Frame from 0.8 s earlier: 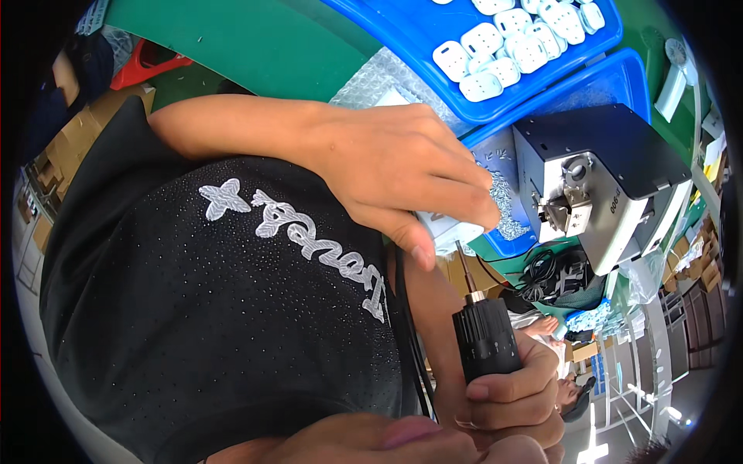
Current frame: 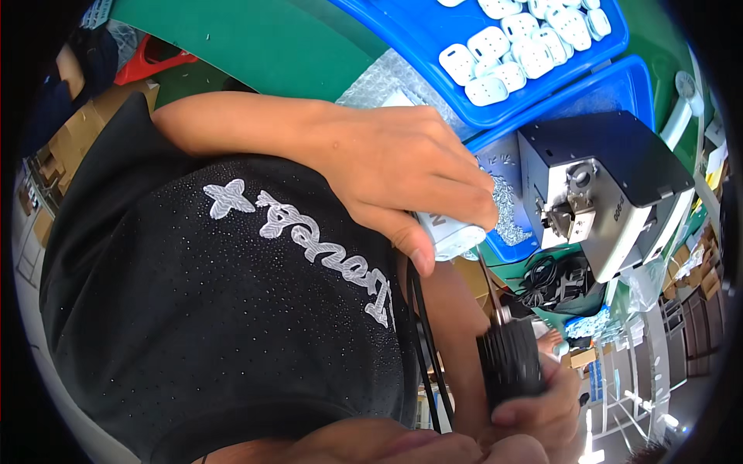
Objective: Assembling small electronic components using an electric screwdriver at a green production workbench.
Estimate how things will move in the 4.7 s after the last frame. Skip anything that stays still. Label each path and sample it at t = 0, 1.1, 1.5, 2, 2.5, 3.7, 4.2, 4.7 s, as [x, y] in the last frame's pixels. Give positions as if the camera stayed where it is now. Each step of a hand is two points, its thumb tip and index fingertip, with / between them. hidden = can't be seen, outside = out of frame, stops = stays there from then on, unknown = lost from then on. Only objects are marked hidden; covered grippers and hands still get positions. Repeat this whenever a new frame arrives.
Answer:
black electric screwdriver: [512, 365] outside outside [605, 194] [528, 251] [484, 367] [603, 330] [480, 378]
pale blue handheld fan body: [441, 215] hidden [672, 68] stops
pale blue handheld fan body: hidden hidden hidden hidden [429, 172] [428, 173] [435, 186] [440, 182]
small white plastic end cap: hidden hidden hidden [481, 129] [450, 213] [457, 248] [464, 237] [474, 235]
right hand: outside outside [481, 13]/[534, 2] [488, 151]/[587, 115] [447, 219]/[516, 206] outside [578, 431]/[635, 354] outside

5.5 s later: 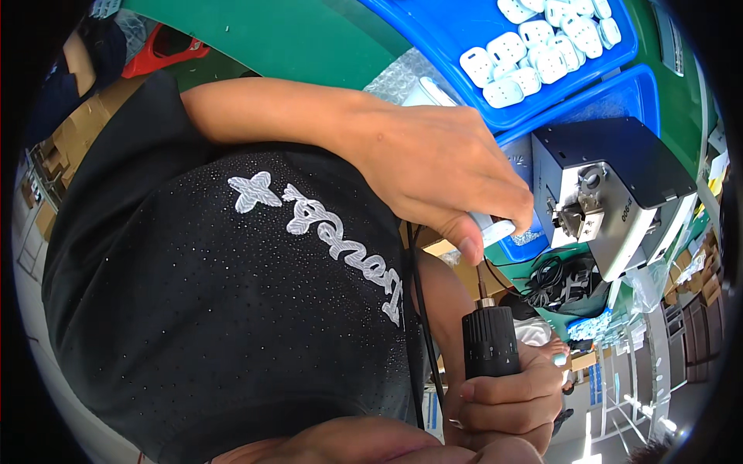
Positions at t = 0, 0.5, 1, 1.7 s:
black electric screwdriver: [491, 350] [483, 360] [497, 336] outside
small white plastic end cap: [497, 232] [486, 241] [481, 226] hidden
left hand: [460, 271]/[506, 224] [449, 277]/[496, 225] [437, 282]/[490, 225] unknown
right hand: outside/[475, 438] outside/[495, 447] outside/[519, 463] outside

